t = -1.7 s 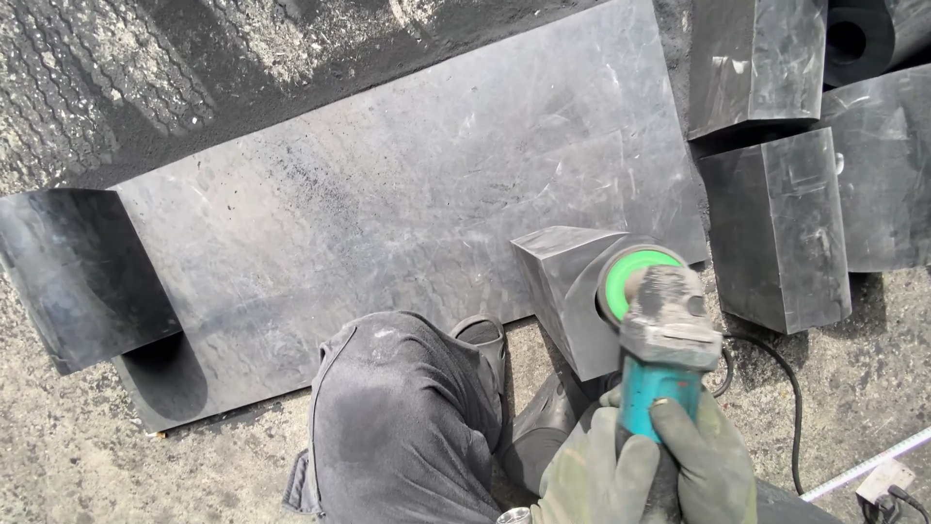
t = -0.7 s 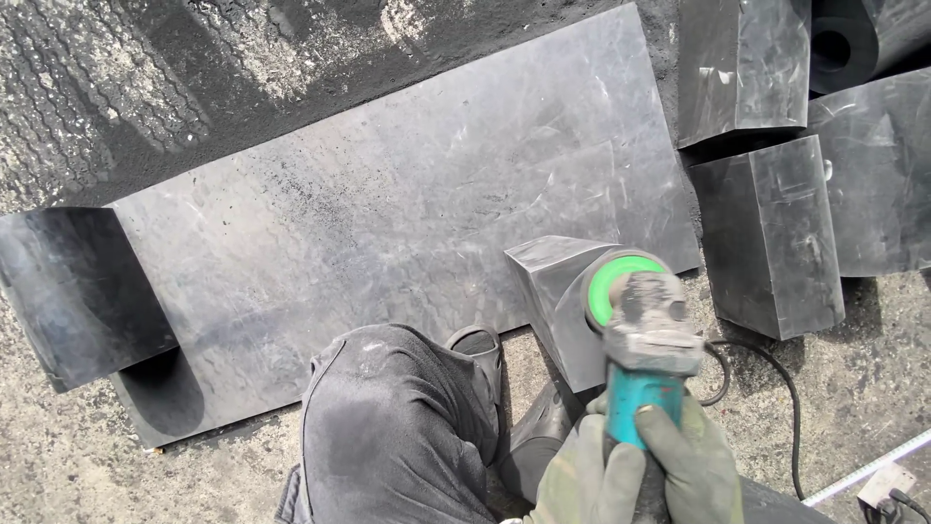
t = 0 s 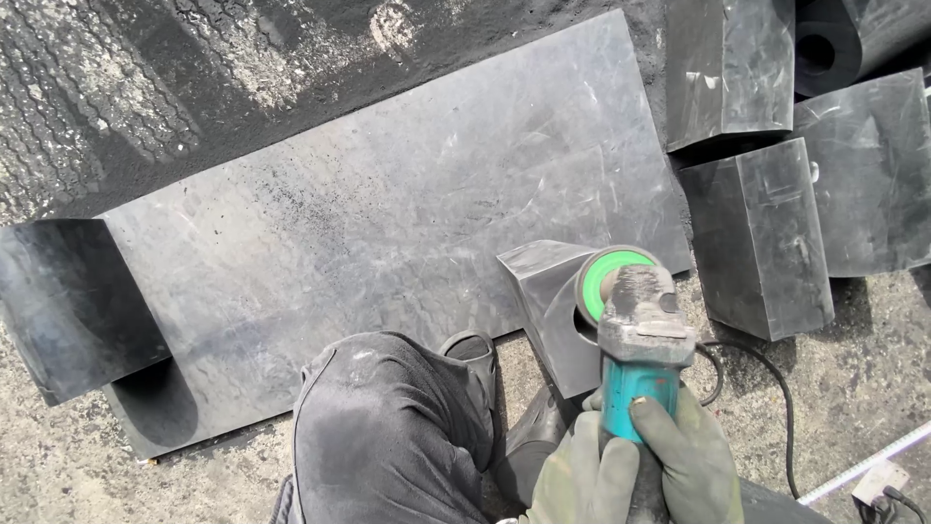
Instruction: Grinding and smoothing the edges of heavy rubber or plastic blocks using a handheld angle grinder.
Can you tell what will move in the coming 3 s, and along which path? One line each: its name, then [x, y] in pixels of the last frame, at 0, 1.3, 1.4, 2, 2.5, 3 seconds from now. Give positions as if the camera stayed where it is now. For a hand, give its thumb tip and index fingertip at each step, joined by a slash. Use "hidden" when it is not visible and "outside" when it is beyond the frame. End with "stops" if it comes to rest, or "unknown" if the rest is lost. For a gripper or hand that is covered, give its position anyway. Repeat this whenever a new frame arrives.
teal angle grinder with green disc: [642, 373] [610, 398] [644, 380] [622, 382] [652, 383] [660, 378]
left hand: [616, 449]/[615, 435] [618, 470]/[610, 451] [626, 466]/[624, 442] [612, 451]/[592, 447] [638, 471]/[624, 448] [654, 476]/[649, 441]
right hand: [638, 407]/[607, 398] [618, 426]/[604, 407] [632, 418]/[613, 408] [630, 408]/[607, 391] [645, 415]/[618, 404] [661, 406]/[627, 396]

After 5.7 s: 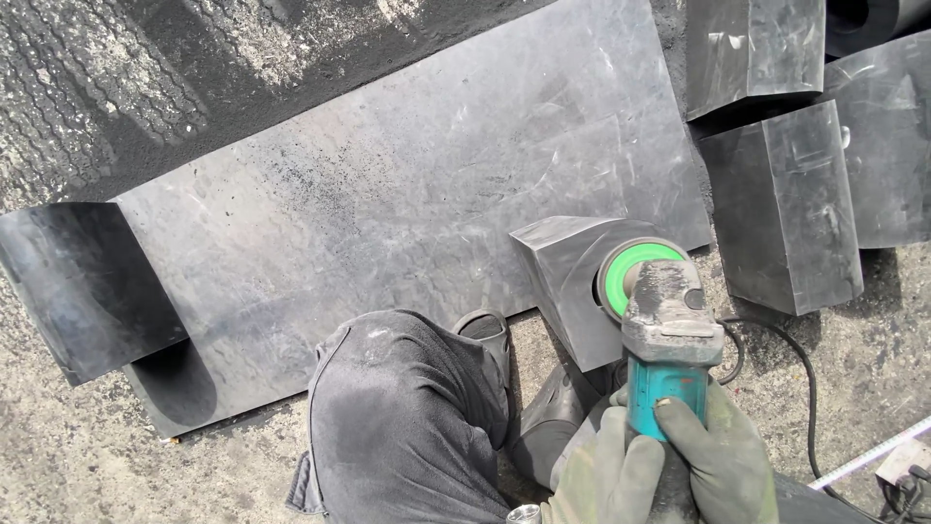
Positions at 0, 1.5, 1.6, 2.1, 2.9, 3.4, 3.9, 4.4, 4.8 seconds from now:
teal angle grinder with green disc: [668, 373] [701, 367] [699, 366] [647, 369] [646, 367] [668, 357] [640, 370] [668, 358] [670, 357]
right hand: [659, 403]/[637, 387] [728, 365]/[677, 360] [726, 365]/[669, 364] [654, 366]/[622, 362] [647, 362]/[620, 364] [673, 354]/[632, 363] [654, 360]/[624, 362] [666, 361]/[629, 363] [665, 361]/[630, 364]

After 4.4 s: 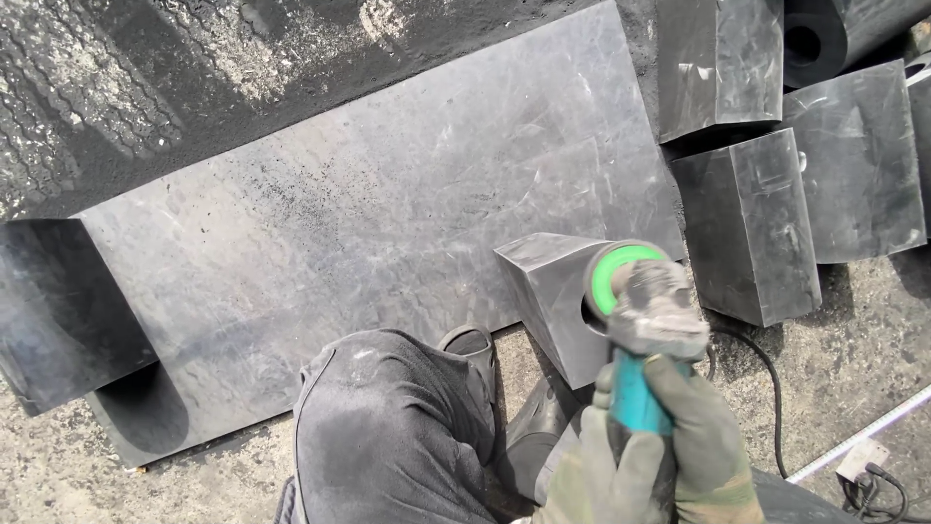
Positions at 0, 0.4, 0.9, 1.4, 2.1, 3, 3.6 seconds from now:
teal angle grinder with green disc: [649, 362] [651, 361] [634, 373] [617, 387] [637, 380] [648, 356] [817, 402]
left hand: [648, 464]/[651, 430] [649, 457]/[639, 428] [644, 461]/[641, 424] [625, 468]/[619, 454] [638, 461]/[626, 438] [643, 458]/[637, 421] [689, 476]/[681, 451]
right hand: [647, 366]/[612, 368] [646, 366]/[613, 370] [636, 365]/[606, 368] [610, 389]/[592, 386] [622, 385]/[604, 380] [636, 360]/[612, 359] [880, 399]/[787, 370]

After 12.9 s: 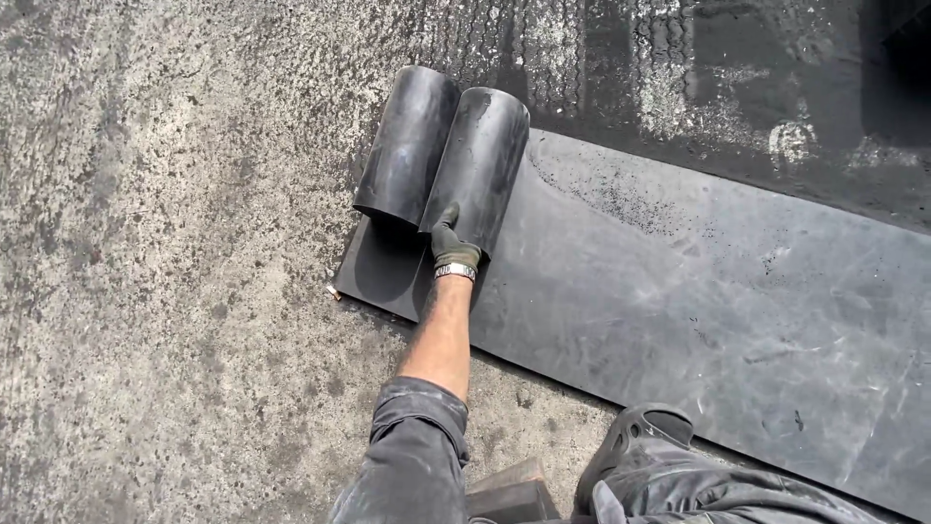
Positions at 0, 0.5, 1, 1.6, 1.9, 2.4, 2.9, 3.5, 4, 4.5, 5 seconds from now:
black D-shaped rubber block with hole: [476, 172] [470, 161] [497, 147] stops
black D-shaped rubber block with hole: hidden hidden outside outside outside outside [904, 482] [864, 326] [903, 374] [903, 388] outside
left hand: [454, 203]/[462, 199] [455, 193]/[458, 212] outside outside outside outside outside/[877, 386] [915, 386]/[880, 329] [930, 468]/[926, 396] [894, 467]/outside outside

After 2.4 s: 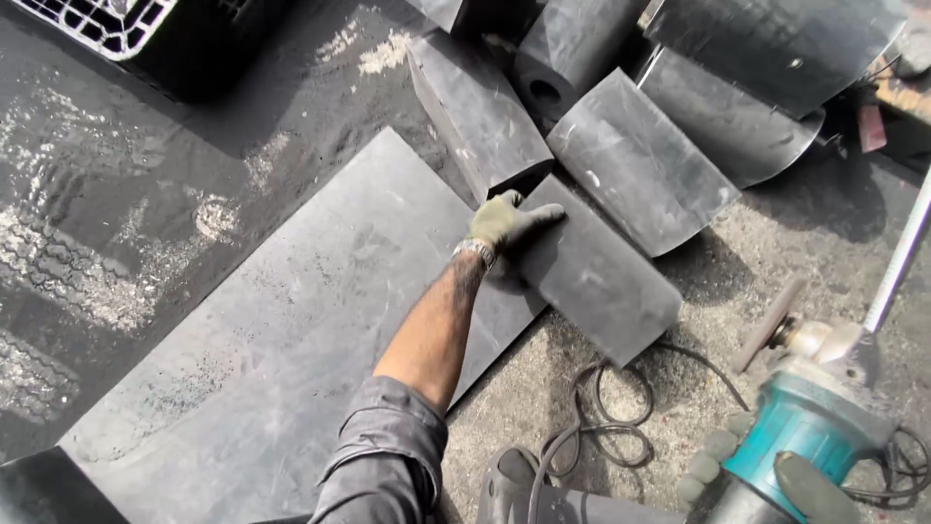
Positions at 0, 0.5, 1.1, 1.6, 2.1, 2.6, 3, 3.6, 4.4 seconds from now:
teal angle grinder with green disc: [797, 434] [775, 430] [757, 461] [746, 470] [735, 466] [709, 463] [696, 460] [716, 465] outside
black D-shaped rubber block with hole: [589, 271] [544, 332] [346, 372] [396, 367] [425, 352] [438, 393] [432, 392] [432, 392] [422, 372]
left hand: [559, 211]/[519, 194] [496, 304]/[468, 298] [415, 356]/[353, 362] [475, 397]/[426, 354] [484, 397]/[441, 328] [530, 411]/[487, 346] [385, 310]/[356, 277] [583, 501]/[590, 433] [392, 330]/[390, 316]
right hand: [770, 456]/[743, 431] [766, 440]/[726, 414] [752, 476]/[723, 432] [733, 484]/[701, 440] [719, 477]/[694, 443] [710, 476]/[678, 443] [704, 475]/[677, 442] [713, 482]/[688, 444] outside/[548, 504]

